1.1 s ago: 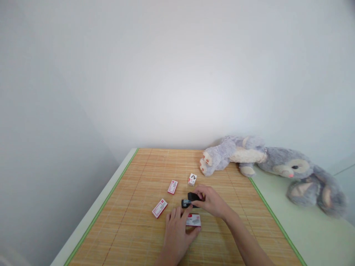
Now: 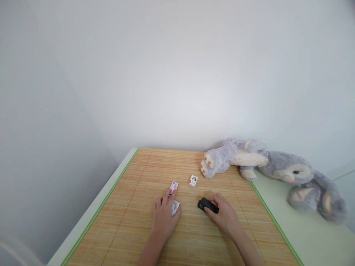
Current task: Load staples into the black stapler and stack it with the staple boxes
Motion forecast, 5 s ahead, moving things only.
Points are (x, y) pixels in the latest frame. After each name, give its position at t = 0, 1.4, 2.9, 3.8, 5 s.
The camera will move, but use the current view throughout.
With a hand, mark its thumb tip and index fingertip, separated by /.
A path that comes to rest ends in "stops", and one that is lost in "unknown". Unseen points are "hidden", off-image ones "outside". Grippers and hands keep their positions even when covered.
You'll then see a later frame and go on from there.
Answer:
black stapler: (208, 206) (201, 212) (154, 202) (156, 196) (155, 203)
red and white staple box with gray picture: (175, 208) hidden hidden (146, 202) (145, 208)
white staple box with red border: (174, 188) (171, 192) (144, 189) stops
small white box with stapler picture: (193, 181) (179, 195) (150, 193) stops
left hand: (176, 206)/(177, 189) (177, 206)/(177, 192) (148, 201)/(151, 189) (157, 208)/(160, 197) unknown
right hand: (209, 208)/(209, 205) (200, 206)/(201, 210) (154, 220)/(157, 200) (186, 213)/(184, 199) (201, 218)/(203, 200)

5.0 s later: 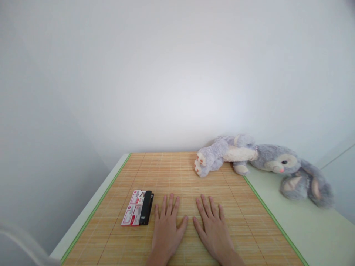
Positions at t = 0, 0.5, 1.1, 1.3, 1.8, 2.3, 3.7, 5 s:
black stapler: (146, 208) (146, 208) (146, 208) (146, 208) (146, 208) (146, 208) (146, 208) (165, 198)

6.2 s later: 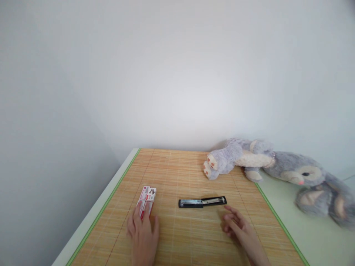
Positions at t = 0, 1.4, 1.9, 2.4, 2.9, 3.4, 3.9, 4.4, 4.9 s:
black stapler: (202, 202) (202, 202) (202, 202) (202, 202) (202, 202) (208, 213) (208, 213) (209, 214) (195, 213)
red and white staple box with gray picture: (147, 211) (192, 225) (201, 224) (204, 224) (200, 223) (199, 228) stops
left hand: (156, 217)/(154, 203) (190, 234)/(189, 221) (191, 234)/(189, 222) (196, 233)/(197, 222) (184, 210)/(182, 199) (193, 221)/(193, 209) stops
right hand: (226, 216)/(222, 208) (197, 225)/(195, 227) (204, 220)/(205, 225) (211, 232)/(205, 222) (203, 226)/(199, 222) (195, 214)/(191, 213) (198, 219)/(196, 218) (230, 218)/(225, 211) (201, 215)/(203, 214)

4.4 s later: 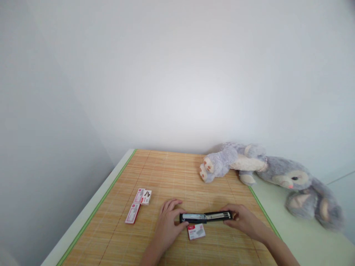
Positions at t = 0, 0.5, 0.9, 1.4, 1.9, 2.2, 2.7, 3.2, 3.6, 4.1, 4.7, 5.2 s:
black stapler: (205, 217) (191, 216) (198, 214) (210, 216) (198, 219) stops
red and white staple box with gray picture: (196, 231) (196, 231) (196, 231) (181, 223) (190, 224) (190, 223) (192, 222) (192, 222) (192, 222) hidden hidden hidden
white staple box with red border: (133, 214) (133, 214) (133, 214) (133, 214) (133, 214) (133, 214) (154, 217) (175, 220) (185, 222) (192, 221) stops
white staple box with red border: (139, 196) (139, 196) (139, 196) (139, 196) (139, 196) (139, 196) (139, 196) (139, 196) (139, 196) (139, 196) (133, 205) (128, 220)
left hand: (188, 224)/(188, 214) (189, 226)/(188, 215) (176, 227)/(185, 217) (176, 237)/(189, 214) (191, 238)/(194, 209) (192, 238)/(193, 207) (152, 213)/(151, 202) (177, 225)/(172, 210) (192, 240)/(191, 211) (192, 227)/(190, 200) (137, 205)/(138, 194) (128, 227)/(136, 211)
right hand: (226, 221)/(221, 215) (198, 219)/(199, 217) (200, 219)/(199, 214) (208, 216)/(211, 219) (199, 238)/(198, 219) (199, 236)/(198, 217) (201, 236)/(209, 215) (202, 235)/(206, 214) (201, 238)/(201, 215) stops

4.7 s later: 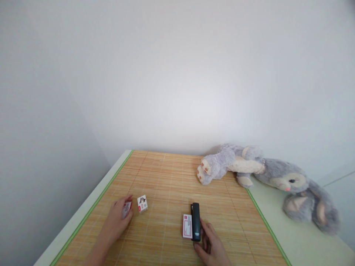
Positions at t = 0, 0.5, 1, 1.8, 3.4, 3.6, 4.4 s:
black stapler: (196, 222) (196, 221) (196, 221) (196, 222) (195, 221) (199, 221) (213, 220)
white staple box with red border: (127, 208) (122, 224) (119, 236) (153, 230) (187, 225) (187, 225) (206, 222)
small white box with stapler picture: (143, 204) (143, 204) (143, 204) (143, 204) (183, 203) (186, 207) (204, 207)
left hand: (132, 208)/(133, 196) (121, 231)/(131, 215) (123, 236)/(133, 219) (153, 243)/(153, 217) (183, 199)/(182, 199) (188, 203)/(187, 203) (209, 227)/(198, 207)
right hand: (198, 245)/(198, 218) (198, 245)/(198, 219) (198, 245)/(197, 220) (198, 243)/(198, 220) (192, 241)/(192, 211) unknown

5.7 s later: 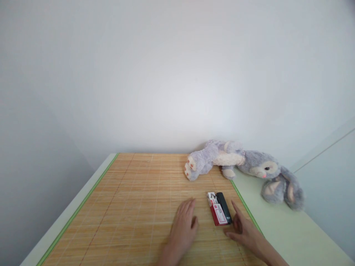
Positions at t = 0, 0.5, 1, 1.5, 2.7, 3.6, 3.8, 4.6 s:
left hand: (194, 219)/(197, 201) (167, 224)/(167, 205) (169, 223)/(169, 205) stops
right hand: (231, 230)/(232, 204) (179, 237)/(180, 215) (176, 226)/(179, 207) (176, 225)/(179, 207) (177, 224)/(180, 207) (178, 224)/(183, 206) stops

